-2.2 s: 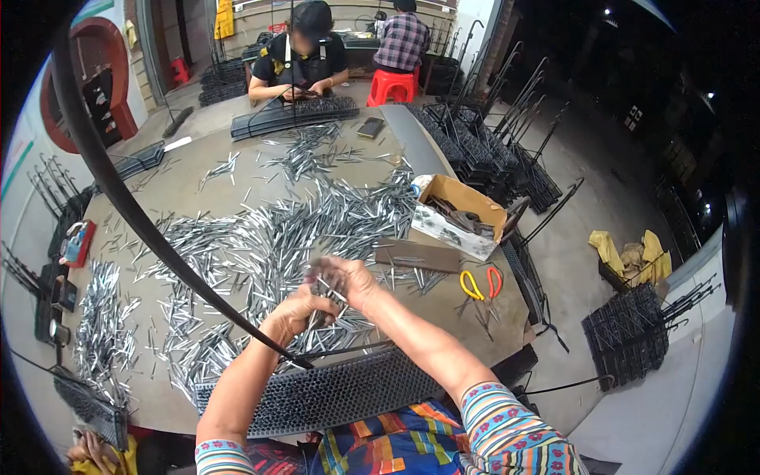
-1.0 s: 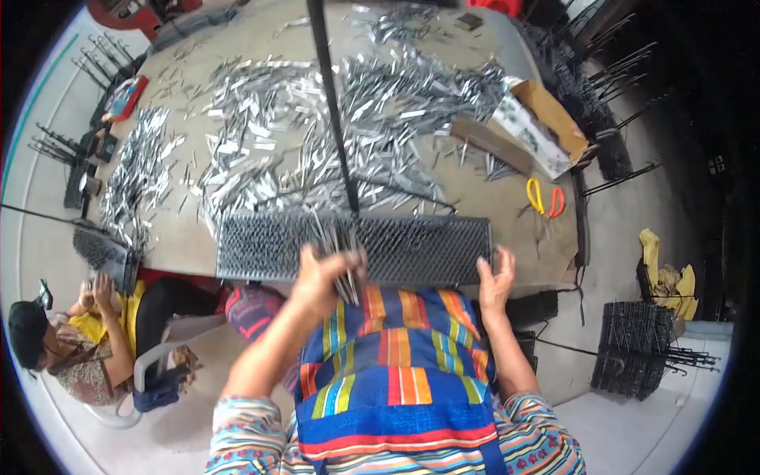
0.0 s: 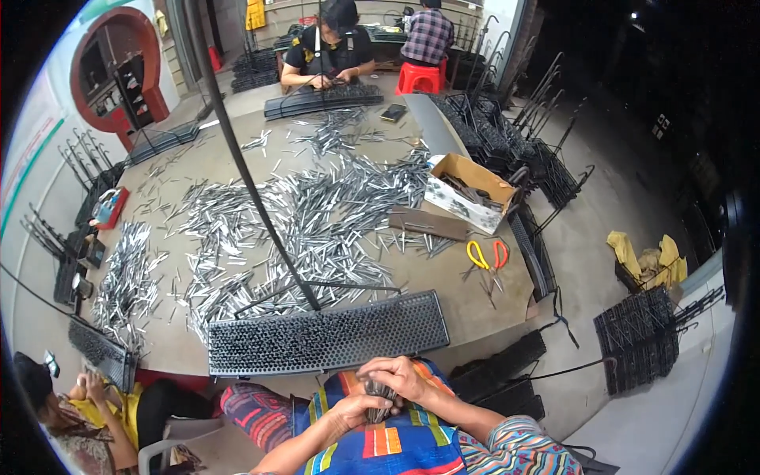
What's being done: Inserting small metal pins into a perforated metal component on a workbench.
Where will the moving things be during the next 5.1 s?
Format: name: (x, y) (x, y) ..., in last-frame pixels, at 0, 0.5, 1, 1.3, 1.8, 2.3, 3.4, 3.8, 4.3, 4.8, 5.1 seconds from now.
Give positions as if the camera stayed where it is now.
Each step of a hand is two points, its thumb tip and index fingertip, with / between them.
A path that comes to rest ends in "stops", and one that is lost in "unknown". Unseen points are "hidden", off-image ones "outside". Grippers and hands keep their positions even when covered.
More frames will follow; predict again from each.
bundle of metal pins: (379, 398) (374, 398) (330, 407) (344, 413) (344, 407) (362, 381) (371, 359) (372, 357) (369, 356) (376, 356) (371, 352)
perforated metal rack with hanging rod: (329, 336) (329, 336) (329, 336) (329, 336) (319, 342) (325, 343) (310, 341) stops
metal pin: hidden hidden hidden hidden hidden hidden hidden hidden (391, 365) (404, 294) (395, 291)
left hand: (388, 402)/(394, 390) (391, 407)/(396, 396) (352, 413)/(342, 395) (368, 426)/(361, 405) (362, 421)/(360, 409) (378, 391)/(377, 379) (389, 368)/(387, 359) (390, 365)/(388, 356) stops
right hand: (372, 376)/(363, 375) (369, 378)/(355, 372) (319, 402)/(303, 397) (333, 405)/(318, 403) (427, 327)/(435, 308) (426, 335)/(438, 321) (389, 354)/(390, 353) (390, 357)/(391, 357) (392, 356)/(392, 355) (402, 297)/(400, 294) (394, 293)/(393, 291)

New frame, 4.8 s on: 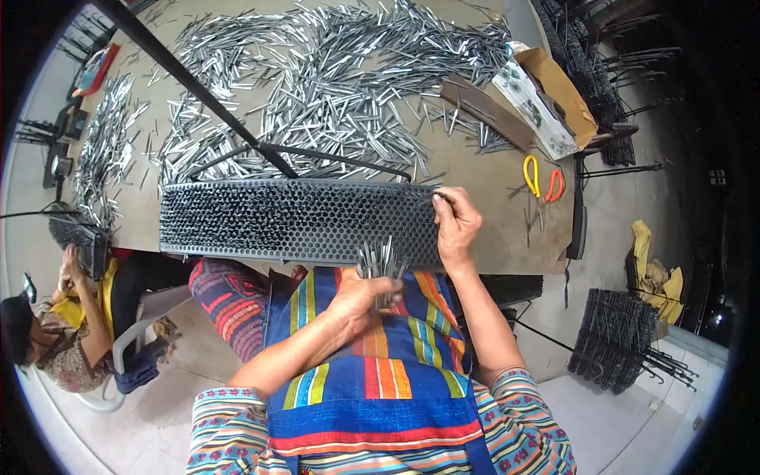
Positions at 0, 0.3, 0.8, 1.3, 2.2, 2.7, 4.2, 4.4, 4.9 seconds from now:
bundle of metal pins: (381, 267) (376, 260) (381, 256) (383, 255) (379, 249) (377, 248) (380, 242) (384, 243) (388, 241)
metal pin: (441, 196) (430, 188) (424, 187) (425, 185) (421, 187) (413, 191) hidden hidden hidden
metal pin: hidden hidden hidden hidden hidden hidden hidden (401, 248) (439, 191)
left hand: (399, 284)/(397, 275) (396, 279)/(394, 268) (400, 276)/(396, 263) (402, 274)/(400, 264) (398, 268)/(396, 257) (397, 265)/(394, 255) (404, 259)/(401, 250) (406, 259)/(406, 249) (409, 258)/(408, 250)
right hand: (437, 199)/(436, 194) (428, 191)/(427, 187) (430, 188)/(428, 184) (427, 187)/(425, 183) (424, 197)/(425, 184) (415, 196)/(416, 188) (428, 204)/(429, 195) (408, 245)/(408, 236) (440, 192)/(444, 190)

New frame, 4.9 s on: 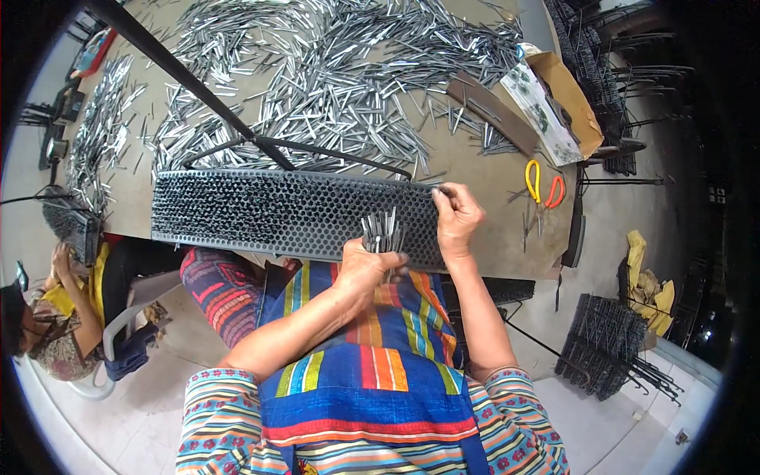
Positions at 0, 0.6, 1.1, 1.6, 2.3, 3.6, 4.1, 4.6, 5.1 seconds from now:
metal pin: (437, 190) (422, 184) hidden hidden hidden hidden hidden hidden hidden
metal pin: hidden hidden (410, 242) (410, 245) (449, 192) (428, 180) hidden hidden hidden
metal pin: hidden hidden hidden hidden hidden hidden (407, 245) (408, 244) (460, 193)
right hand: (438, 191)/(442, 190) (428, 197)/(427, 188) (414, 233)/(415, 231) (419, 229)/(420, 228) (450, 193)/(454, 189) (435, 197)/(434, 181) (411, 241)/(412, 245) (414, 239)/(414, 236) (459, 196)/(462, 192)

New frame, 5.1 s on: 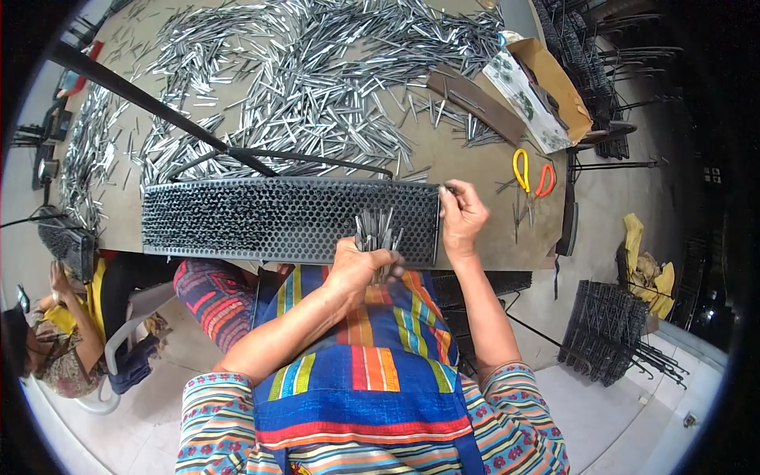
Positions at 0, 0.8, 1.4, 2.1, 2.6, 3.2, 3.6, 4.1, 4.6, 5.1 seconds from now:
bundle of metal pins: (379, 239) (377, 239) (384, 242) (384, 296) (366, 273) (361, 259) (357, 257) (347, 257) (347, 244) (349, 243)
metal pin: (445, 188) (427, 186) hidden hidden hidden hidden hidden hidden hidden hidden
metal pin: hidden hidden (406, 231) (455, 195) (436, 188) hidden hidden hidden hidden hidden
metal pin: hidden hidden hidden hidden hidden hidden (378, 262) (397, 212) (378, 183) (377, 185)
left hand: (395, 256)/(396, 253) (395, 256)/(394, 251) (403, 263)/(403, 258) (389, 320)/(398, 308) (386, 295)/(382, 283) (381, 279)/(379, 268) (377, 277)/(378, 271) (365, 278)/(368, 270) (366, 262)/(367, 253) (367, 257)/(367, 249)
right hand: (444, 191)/(447, 187) (432, 202)/(431, 188) (416, 219)/(409, 221) (451, 196)/(455, 193) (440, 188)/(443, 183) (411, 231)/(414, 223) (380, 261)/(378, 259) (405, 206)/(406, 204) (385, 191)/(385, 184) (384, 193)/(382, 183)

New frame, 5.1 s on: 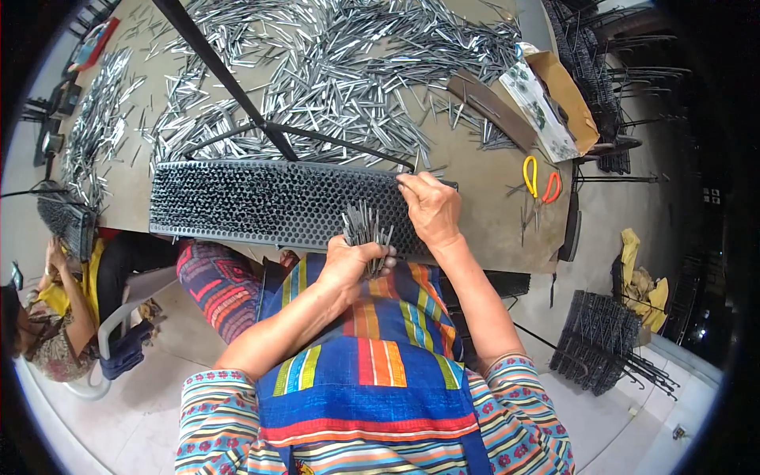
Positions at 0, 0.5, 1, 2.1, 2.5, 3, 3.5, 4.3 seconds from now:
bundle of metal pins: (368, 234) (367, 233) (359, 235) (353, 255) (352, 266) (345, 269) (351, 283) (369, 238)
metal pin: hidden hidden hidden hidden hidden (364, 272) (415, 237) (423, 183)
left hand: (386, 249)/(385, 241) (385, 249)/(385, 240) (377, 252)/(377, 239) (372, 270)/(373, 262) (371, 278)/(374, 272) (362, 281)/(365, 277) (366, 303)/(367, 294) (388, 254)/(389, 255)
right hand: (406, 187)/(404, 178) (407, 188)/(406, 183) (401, 196)/(403, 193) (374, 251)/(372, 250) (373, 262)/(372, 259) (365, 266)/(365, 265) (425, 233)/(424, 232) (425, 187)/(427, 184)

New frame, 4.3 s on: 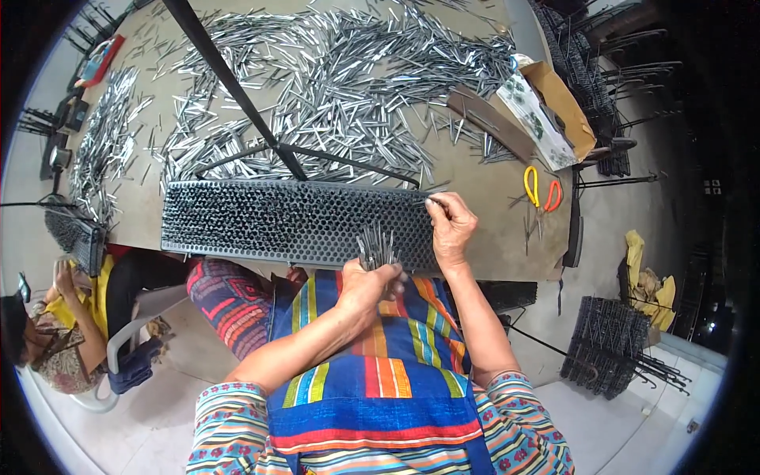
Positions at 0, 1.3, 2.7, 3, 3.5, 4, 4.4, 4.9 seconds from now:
bundle of metal pins: (379, 253) (384, 252) (389, 243) stops
metal pin: (429, 198) (422, 195) (446, 200) (431, 200) hidden hidden hidden hidden
metal pin: hidden hidden hidden hidden (415, 247) (442, 204) hidden hidden
left hand: (398, 268)/(399, 268) (403, 265)/(403, 263) (405, 261)/(406, 257) stops
right hand: (431, 202)/(433, 199) (426, 198)/(428, 193) (443, 202)/(448, 199) (436, 201)/(439, 198) (421, 231)/(422, 230) (446, 203)/(449, 204) (431, 224)/(431, 216) (456, 212)/(457, 211)

